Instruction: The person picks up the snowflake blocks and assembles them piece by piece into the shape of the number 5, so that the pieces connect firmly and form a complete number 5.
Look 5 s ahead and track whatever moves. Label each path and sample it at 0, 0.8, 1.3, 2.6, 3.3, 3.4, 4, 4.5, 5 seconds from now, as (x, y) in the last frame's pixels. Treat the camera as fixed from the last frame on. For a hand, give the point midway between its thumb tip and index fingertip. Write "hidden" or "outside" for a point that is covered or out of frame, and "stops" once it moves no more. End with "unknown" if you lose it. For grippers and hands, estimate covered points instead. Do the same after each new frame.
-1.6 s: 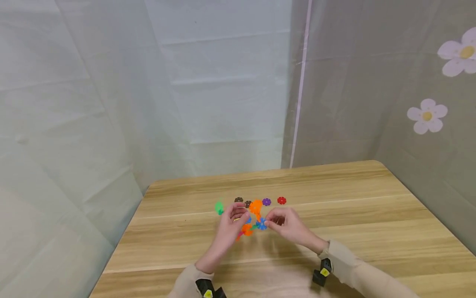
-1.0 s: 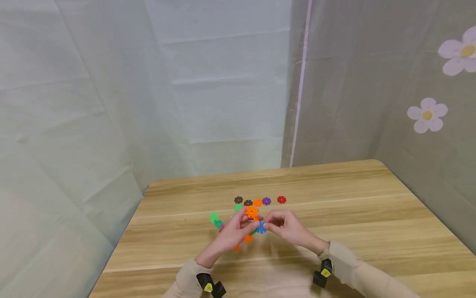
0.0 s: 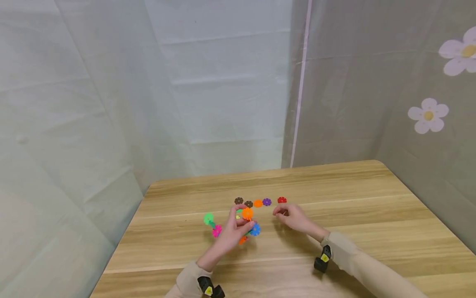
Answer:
multicolored snowflake block assembly: (244, 240) (244, 245) (246, 247) (247, 250) stops
red snowflake block: (282, 200) (279, 208) (279, 218) (262, 216) (264, 220) (264, 220) (263, 225) (259, 220) (257, 213)
left hand: (243, 214) (244, 220) (247, 222) (250, 228) (253, 229) (254, 230) (253, 231) (255, 218) (249, 214)
right hand: (267, 216) (273, 211) (270, 219) (254, 215) (256, 220) (257, 222) (258, 225) (251, 220) (247, 216)

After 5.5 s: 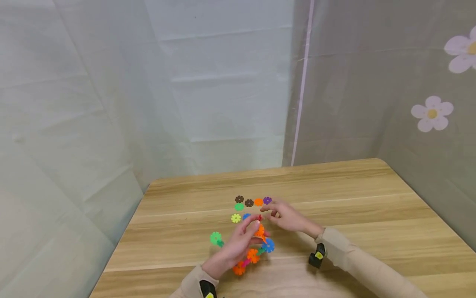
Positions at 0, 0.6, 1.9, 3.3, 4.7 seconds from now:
purple snowflake block: (268, 200) (268, 200) (276, 227) (264, 220) (256, 206)
left hand: (254, 221) (254, 223) (255, 227) (256, 228) (251, 212)
right hand: (256, 215) (262, 209) (267, 229) (253, 216) (252, 205)

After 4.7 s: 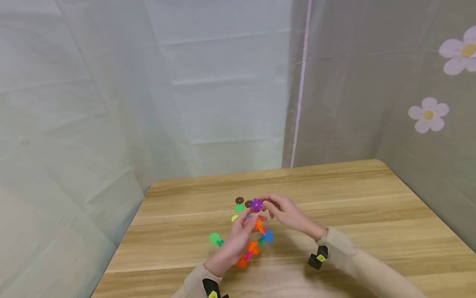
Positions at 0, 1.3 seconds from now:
multicolored snowflake block assembly: (254, 248) (256, 231)
purple snowflake block: (256, 205) (236, 198)
left hand: (251, 212) (231, 197)

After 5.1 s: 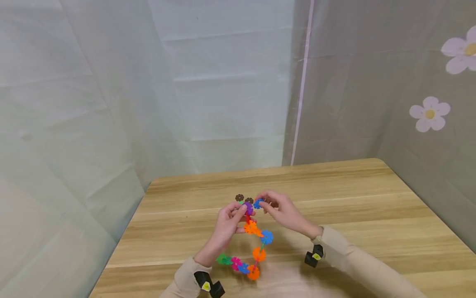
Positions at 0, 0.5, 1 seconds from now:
multicolored snowflake block assembly: (259, 254) (257, 256) (251, 261)

